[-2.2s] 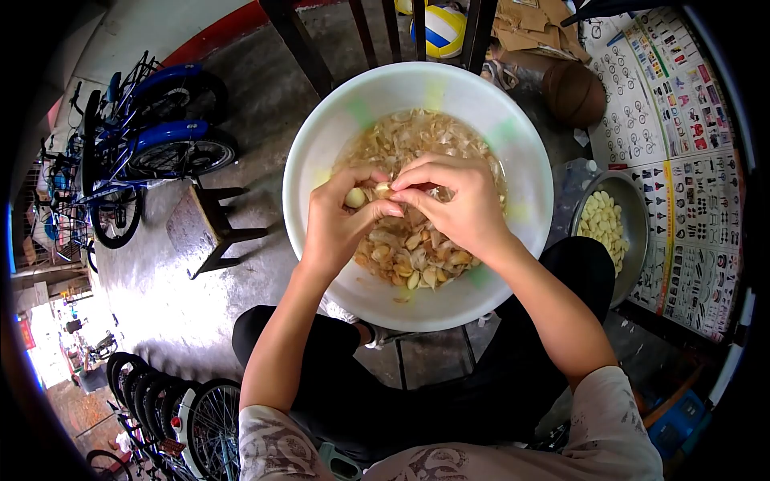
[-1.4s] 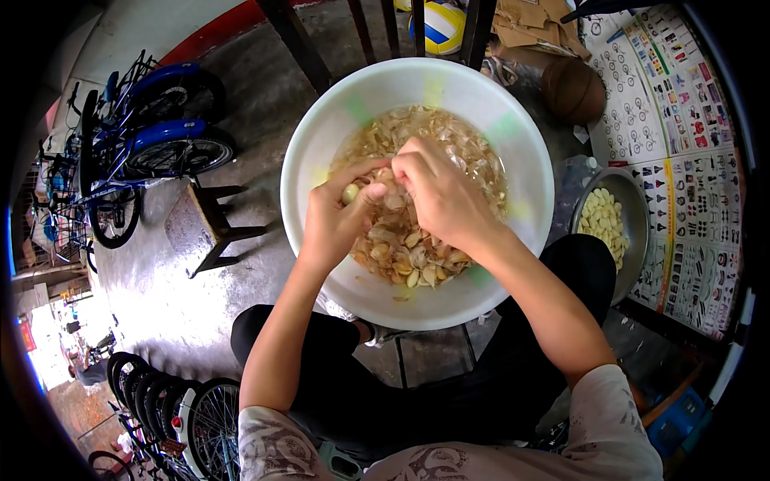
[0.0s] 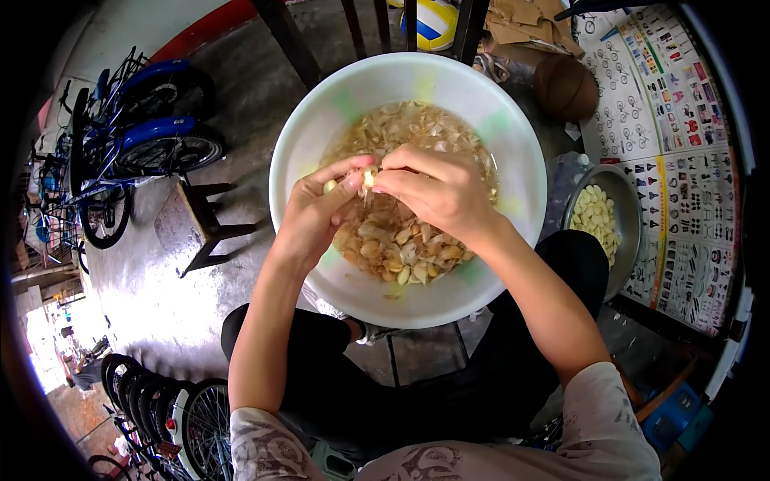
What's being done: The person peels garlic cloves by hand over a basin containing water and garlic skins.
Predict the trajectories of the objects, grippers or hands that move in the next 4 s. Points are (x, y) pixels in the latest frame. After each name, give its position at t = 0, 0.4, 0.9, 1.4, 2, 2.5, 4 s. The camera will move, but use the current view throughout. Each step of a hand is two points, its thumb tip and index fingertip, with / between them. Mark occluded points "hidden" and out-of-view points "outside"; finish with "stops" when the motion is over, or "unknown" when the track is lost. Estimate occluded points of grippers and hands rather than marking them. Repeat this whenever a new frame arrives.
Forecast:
handful of peeled garlic cloves: (330, 186) (322, 185) (323, 187) (322, 184) (323, 182) (312, 172) hidden
garlic clove: (367, 178) (354, 169) (360, 166) (349, 172) (353, 170) (335, 158) hidden
left hand: (357, 178)/(370, 162) (351, 177)/(359, 160) (367, 180)/(362, 161) (357, 171)/(362, 171) (360, 175)/(359, 156) (326, 149)/(346, 149) (372, 176)/(372, 160)
right hand: (385, 182)/(385, 181) (378, 192)/(381, 183) (371, 180)/(359, 160) (375, 184)/(369, 175) (382, 173)/(384, 165) (398, 160)/(400, 144) (381, 168)/(371, 159)

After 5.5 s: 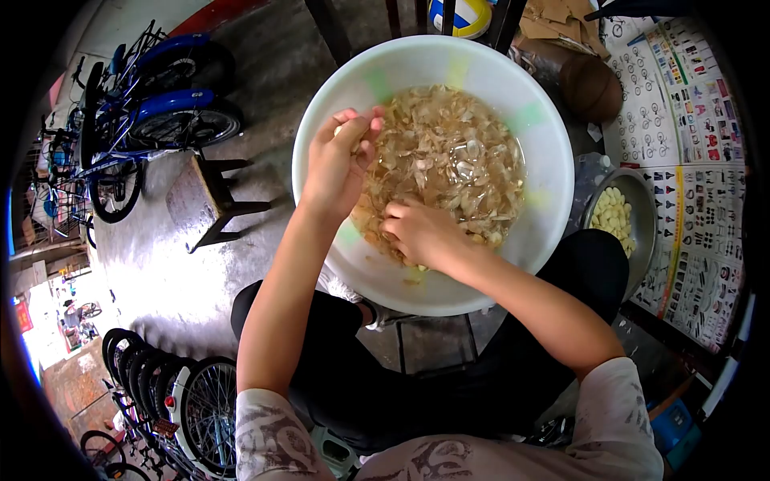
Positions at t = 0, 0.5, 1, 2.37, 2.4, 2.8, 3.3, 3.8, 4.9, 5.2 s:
handful of peeled garlic cloves: hidden hidden hidden (361, 158) (362, 158) (386, 177) (378, 181) (379, 170) (366, 187) (362, 192)
garlic clove: hidden (407, 210) hidden (393, 143) (395, 143) (411, 154) (404, 158) (404, 149) (402, 184) (393, 197)
left hand: (353, 108)/(362, 115) (368, 132)/(386, 130) (374, 205)/(382, 198) (396, 150)/(397, 140) (395, 148)/(396, 141) (418, 165)/(416, 149) (406, 170)/(409, 145) (410, 160)/(410, 139) (407, 185)/(401, 189) (399, 201)/(396, 200)
right hand: (398, 237)/(393, 230) (403, 220)/(400, 212) (422, 213)/(415, 203) (415, 155)/(409, 150) (415, 152)/(411, 143) (430, 146)/(422, 141) (429, 166)/(422, 154) (423, 159)/(423, 146) (427, 190)/(434, 184) (416, 205)/(423, 205)

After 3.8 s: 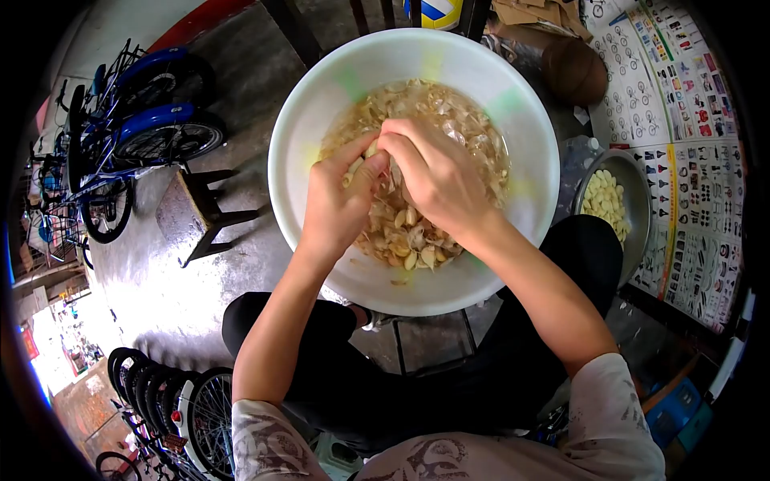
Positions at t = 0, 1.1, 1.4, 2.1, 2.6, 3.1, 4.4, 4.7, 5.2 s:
handful of peeled garlic cloves: (351, 172) (339, 191) (335, 196) (339, 198) hidden hidden hidden hidden hidden
garlic clove: (374, 149) (376, 184) (368, 199) (369, 173) (377, 180) (370, 191) (372, 179) (378, 178) (368, 163)
left hand: (381, 159)/(382, 137) (381, 186)/(376, 190) (373, 203)/(371, 201) (367, 183)/(374, 159) (368, 191)/(376, 162) (356, 202)/(372, 177) (371, 182)/(383, 174) (378, 185)/(388, 181) (360, 165)/(373, 161)
right hand: (394, 157)/(392, 144) (404, 189)/(411, 181) (393, 205)/(401, 204) (387, 172)/(395, 183) (391, 190)/(403, 193) (392, 192)/(405, 196) (386, 174)/(379, 161) (389, 182)/(393, 176) (392, 174)/(399, 169)

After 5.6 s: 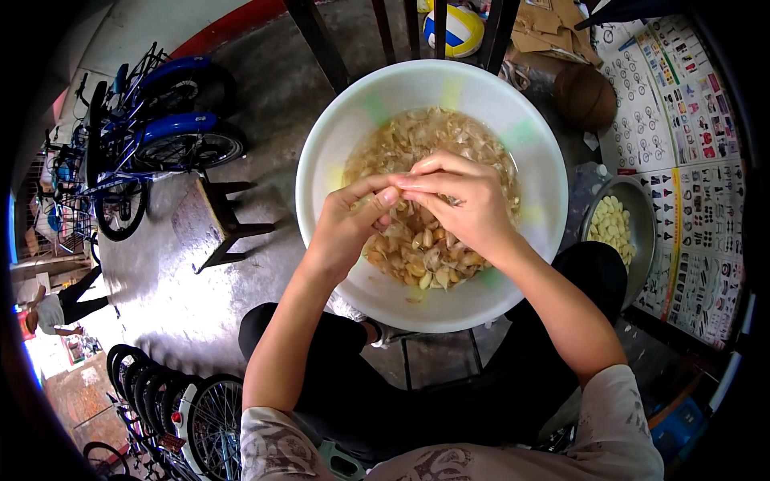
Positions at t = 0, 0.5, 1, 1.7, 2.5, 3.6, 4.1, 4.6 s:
handful of peeled garlic cloves: hidden (359, 215) (359, 201) (369, 206) (352, 190) (375, 181) (365, 173) (314, 118)
garlic clove: (396, 186) (382, 173) (389, 178) (406, 181) (383, 175) (400, 163) (375, 160) hidden
left hand: (395, 190)/(404, 183) (365, 169)/(381, 157) (394, 178)/(397, 164) (405, 193)/(398, 187) (400, 185)/(381, 165) (395, 172)/(402, 153) (389, 165)/(388, 152) (307, 103)/(319, 105)
right hand: (407, 190)/(402, 180) (411, 198)/(414, 191) (404, 201)/(402, 178) (419, 171)/(424, 169) (424, 182)/(424, 180) (412, 169)/(404, 147) (435, 161)/(423, 154) (417, 146)/(433, 119)

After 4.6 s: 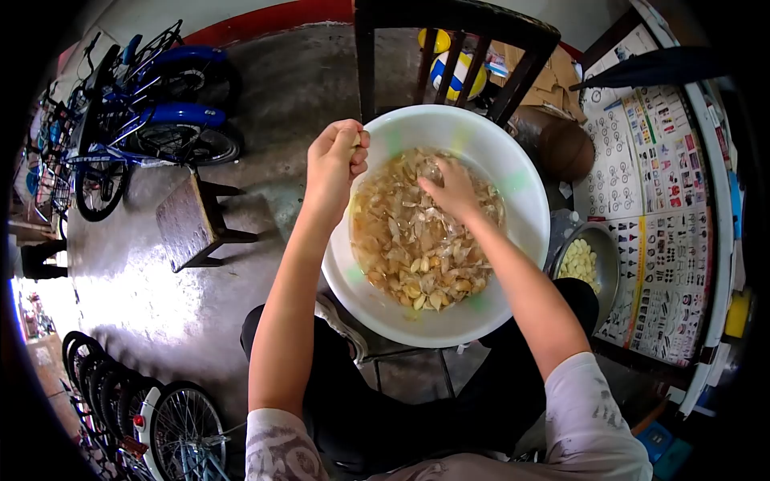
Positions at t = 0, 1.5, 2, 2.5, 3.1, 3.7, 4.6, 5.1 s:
handful of peeled garlic cloves: (356, 139) (356, 137) (363, 139) (368, 142) (370, 145) (377, 147) (380, 157) (382, 159)
left hand: (354, 125)/(363, 129) (372, 128)/(380, 135) (380, 132)/(389, 137) (381, 136)/(389, 142) (385, 144)/(391, 148) (390, 147)/(394, 149) (396, 158)/(399, 162) (398, 159)/(401, 161)
right hand: (422, 181)/(438, 157) (390, 231)/(369, 200) (362, 253)/(360, 201) (413, 214)/(385, 186) (429, 205)/(399, 179) (414, 218)/(394, 191) (416, 210)/(395, 189) (397, 217)/(400, 206)

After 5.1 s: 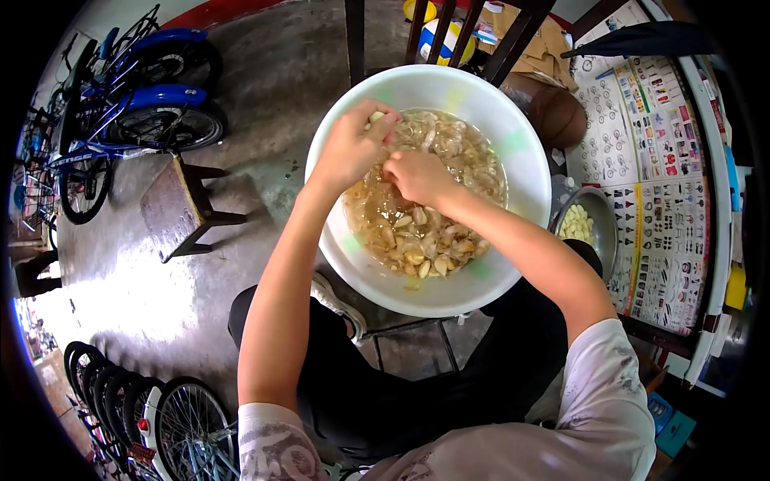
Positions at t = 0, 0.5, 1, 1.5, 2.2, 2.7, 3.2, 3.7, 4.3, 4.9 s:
handful of peeled garlic cloves: (374, 119) (381, 130) (388, 142) (395, 154) (397, 156) (396, 155) (398, 161) (388, 151) (396, 159) (385, 158)
garlic clove: hidden (431, 152) (414, 145) (414, 152) hidden hidden hidden hidden hidden hidden
left hand: (392, 118)/(394, 121) (401, 141)/(407, 140) (414, 152)/(410, 139) (418, 161)/(413, 151) (421, 160)/(416, 147) (428, 153)/(420, 145) (419, 159)/(419, 149) (418, 150)/(415, 147) (426, 155)/(424, 142) (417, 151)/(413, 154)
right hand: (391, 183)/(393, 172) (435, 162)/(432, 146) (432, 136)/(420, 135) (426, 152)/(431, 151) (442, 151)/(435, 135) (452, 146)/(446, 138) (438, 153)/(435, 142) (440, 151)/(428, 146) (438, 154)/(447, 147) (441, 140)/(443, 141)

